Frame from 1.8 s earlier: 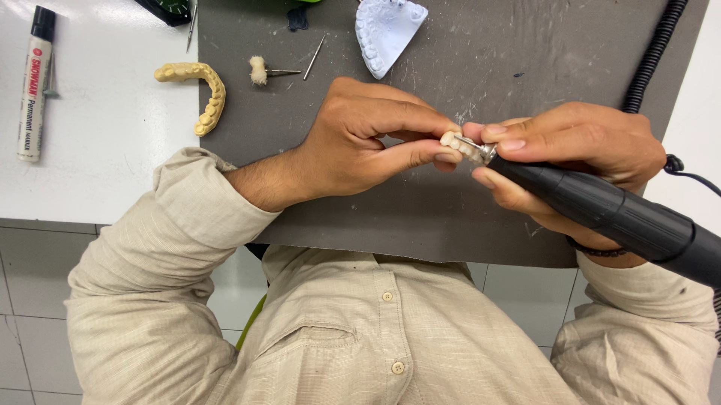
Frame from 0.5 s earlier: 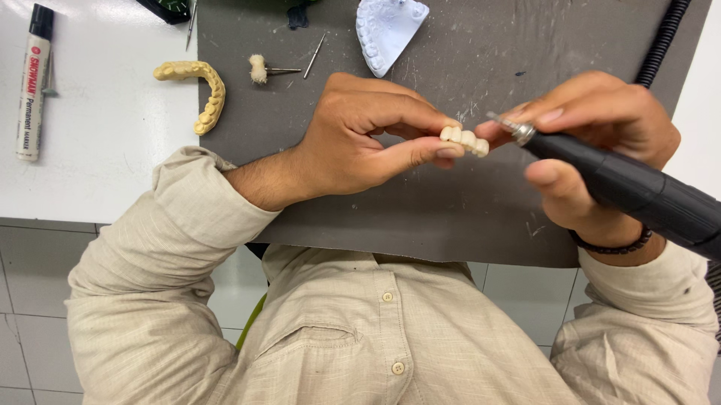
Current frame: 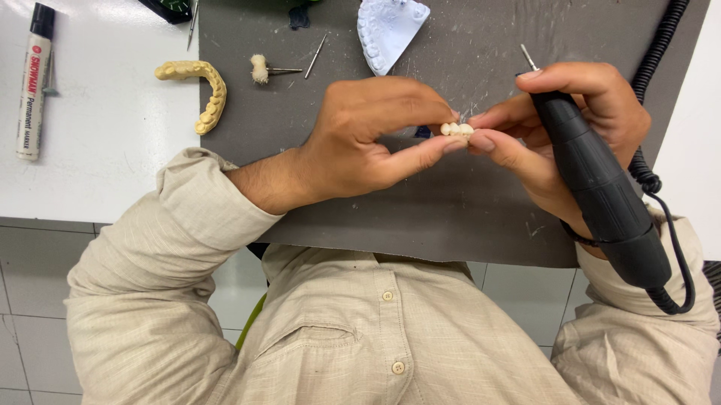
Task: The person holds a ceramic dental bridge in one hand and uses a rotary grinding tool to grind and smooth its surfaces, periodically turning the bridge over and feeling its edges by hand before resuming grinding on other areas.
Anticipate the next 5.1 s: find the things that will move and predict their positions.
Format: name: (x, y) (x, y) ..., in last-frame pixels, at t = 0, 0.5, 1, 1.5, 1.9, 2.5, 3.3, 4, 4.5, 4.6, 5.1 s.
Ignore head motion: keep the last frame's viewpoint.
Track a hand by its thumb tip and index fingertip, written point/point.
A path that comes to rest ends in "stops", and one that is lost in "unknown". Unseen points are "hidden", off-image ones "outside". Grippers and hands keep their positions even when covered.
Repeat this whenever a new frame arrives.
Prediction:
white ceramic dental bridge: (456, 130) (456, 137) (456, 139) (456, 140) (457, 138) (460, 140) (461, 160) (455, 155) stops
black rotary grinding handpiece: (599, 186) (580, 200) (573, 201) (578, 202) (572, 203) (568, 206) (594, 241) stops
left hand: (451, 143)/(452, 122) (452, 150)/(447, 129) (442, 165)/(457, 135) (421, 120)/(418, 124) (444, 160)/(456, 127) (447, 152)/(466, 123) (445, 169)/(461, 147) (443, 161)/(460, 141) stops
right hand: (481, 124)/(527, 80) (478, 137)/(517, 91) (472, 141)/(510, 97) (480, 146)/(521, 99) (472, 148)/(520, 97) (475, 166)/(523, 103) (476, 187)/(507, 162) (478, 190)/(500, 164) (478, 188)/(503, 162) (480, 194)/(505, 167) (482, 181)/(509, 157)

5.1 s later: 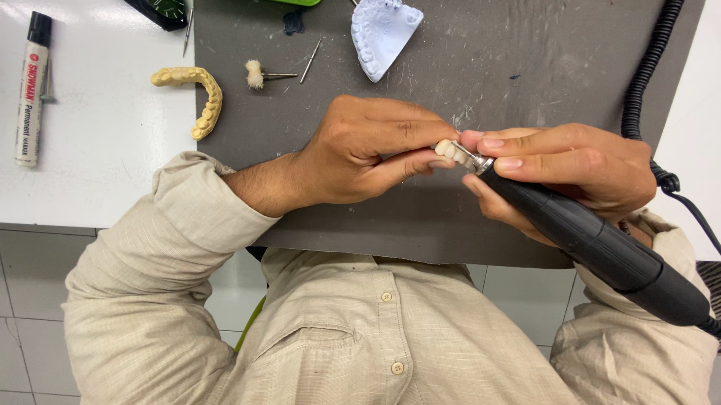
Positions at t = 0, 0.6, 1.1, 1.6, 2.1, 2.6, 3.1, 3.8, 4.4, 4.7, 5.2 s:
white ceramic dental bridge: (454, 153) (454, 154) (456, 156) (453, 158) (453, 153) (456, 156) (450, 158) (459, 147) (456, 146) (470, 139) (463, 143)
black rotary grinding handpiece: (590, 239) (595, 235) (584, 248) (582, 250) (582, 247) (588, 249) (596, 247) (567, 209) (586, 207) (588, 199) (581, 214)
left hand: (441, 159)/(457, 139) (439, 162)/(455, 140) (442, 168)/(459, 141) (440, 166)/(458, 145) (439, 162)/(457, 140) (441, 167)/(458, 143) (440, 167)/(456, 144) (448, 157)/(462, 131) (409, 104)/(440, 87) (440, 152)/(462, 135) (433, 146)/(428, 114)
right hand: (482, 182)/(508, 157) (477, 181)/(506, 155) (470, 181)/(506, 160) (464, 185)/(491, 163) (462, 182)/(493, 160) (473, 182)/(505, 161) (477, 205)/(508, 168) (473, 165)/(517, 119) (474, 153)/(511, 102) (475, 141)/(506, 98) (481, 157)/(521, 116)

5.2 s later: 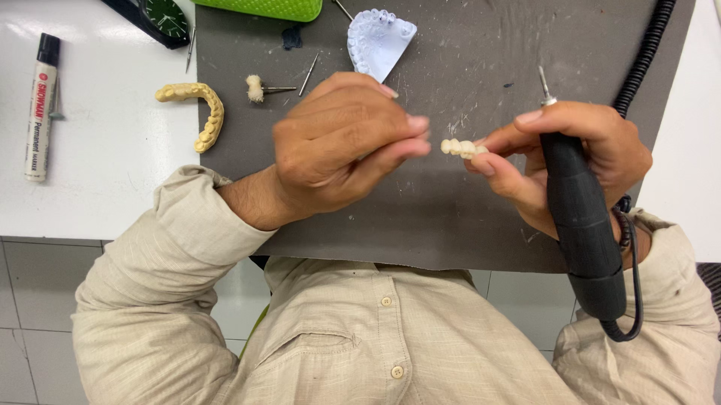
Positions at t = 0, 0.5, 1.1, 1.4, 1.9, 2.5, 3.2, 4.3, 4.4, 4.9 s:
white ceramic dental bridge: (463, 147) (459, 149) (454, 142) (453, 142) (445, 154) (451, 170) (449, 169) (448, 168) (449, 171) (437, 147)
black rotary grinding handpiece: (582, 216) (565, 219) (555, 211) (554, 211) (549, 219) (612, 228) (591, 236) (619, 236) (610, 224) (533, 204)
left hand: (433, 152)/(427, 120) (430, 157)/(428, 121) (427, 147)/(427, 124) (431, 146)/(430, 122) (432, 166)/(449, 137) (436, 178)/(454, 154) (433, 175)/(446, 158) (430, 178)/(447, 157) (431, 182)/(450, 158) (432, 156)/(448, 137)
right hand: (481, 161)/(520, 120) (472, 160)/(518, 122) (464, 158)/(512, 116) (461, 161)/(509, 118) (453, 164)/(486, 127) (482, 190)/(511, 166) (466, 197)/(489, 168) (527, 205)/(557, 146) (506, 189)/(543, 127) (451, 156)/(503, 108)

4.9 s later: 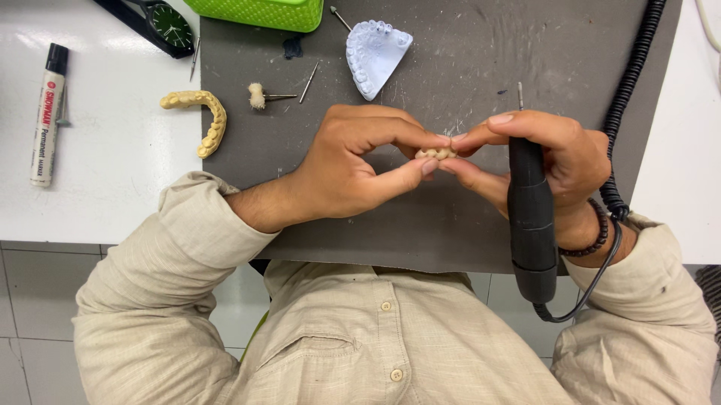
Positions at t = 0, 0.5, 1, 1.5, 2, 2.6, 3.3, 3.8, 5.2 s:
white ceramic dental bridge: (435, 154) (441, 154) (445, 142) (431, 109) (441, 141) (437, 147) (436, 156) (436, 164) (432, 164)
black rotary grinding handpiece: (531, 210) (524, 216) (529, 199) (567, 189) (565, 199) (554, 208) (592, 214) (603, 207) (590, 231)
left hand: (430, 163)/(445, 144) (429, 149)/(435, 157) (432, 145)/(444, 142) (416, 108)/(422, 90) (428, 152)/(426, 131) (432, 162)/(439, 131) (432, 169)/(436, 140) (431, 179)/(433, 152) (429, 176)/(424, 155)
right hand: (448, 163)/(499, 115) (446, 170)/(489, 130) (447, 150)/(483, 100) (467, 136)/(511, 85) (468, 138)/(517, 93) (461, 149)/(503, 105) (487, 168)/(498, 127) (478, 186)/(498, 165) (468, 199)/(489, 170)

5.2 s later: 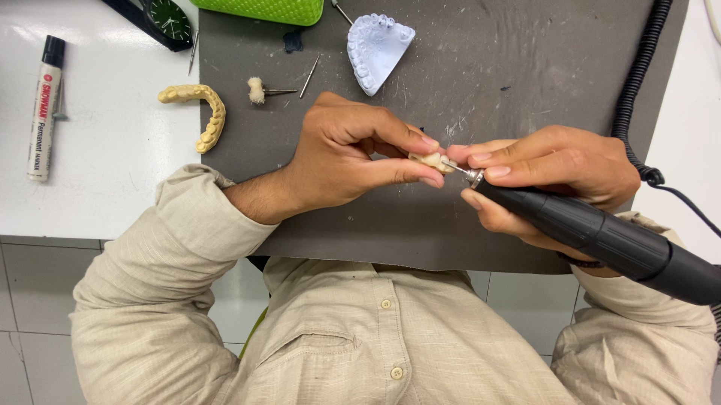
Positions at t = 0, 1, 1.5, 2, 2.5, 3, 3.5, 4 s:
black rotary grinding handpiece: (591, 231) (559, 215) (568, 210) (611, 218) (590, 235) stops
left hand: (430, 174)/(425, 152) (438, 180)/(440, 155) (441, 181)/(447, 147) (439, 177)/(444, 149) stops
right hand: (469, 197)/(490, 168) (458, 169)/(493, 115) (473, 173)/(508, 114) (494, 172)/(519, 153) (464, 193)/(487, 169) stops

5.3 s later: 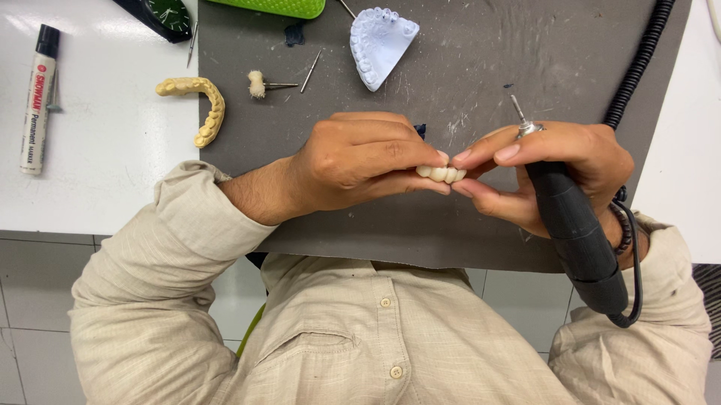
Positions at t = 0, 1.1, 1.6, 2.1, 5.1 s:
white ceramic dental bridge: (440, 173) (431, 165) (431, 164) (435, 149) (363, 47)
black rotary grinding handpiece: (573, 225) (601, 230) (591, 234) (639, 213) (528, 36)
left hand: (440, 191)/(442, 156) (429, 178)/(436, 152) (430, 179)/(436, 152) (433, 160)/(433, 140) outside
right hand: (460, 185)/(496, 144) (469, 193)/(495, 170) (465, 200)/(483, 174) (549, 194)/(541, 123) outside

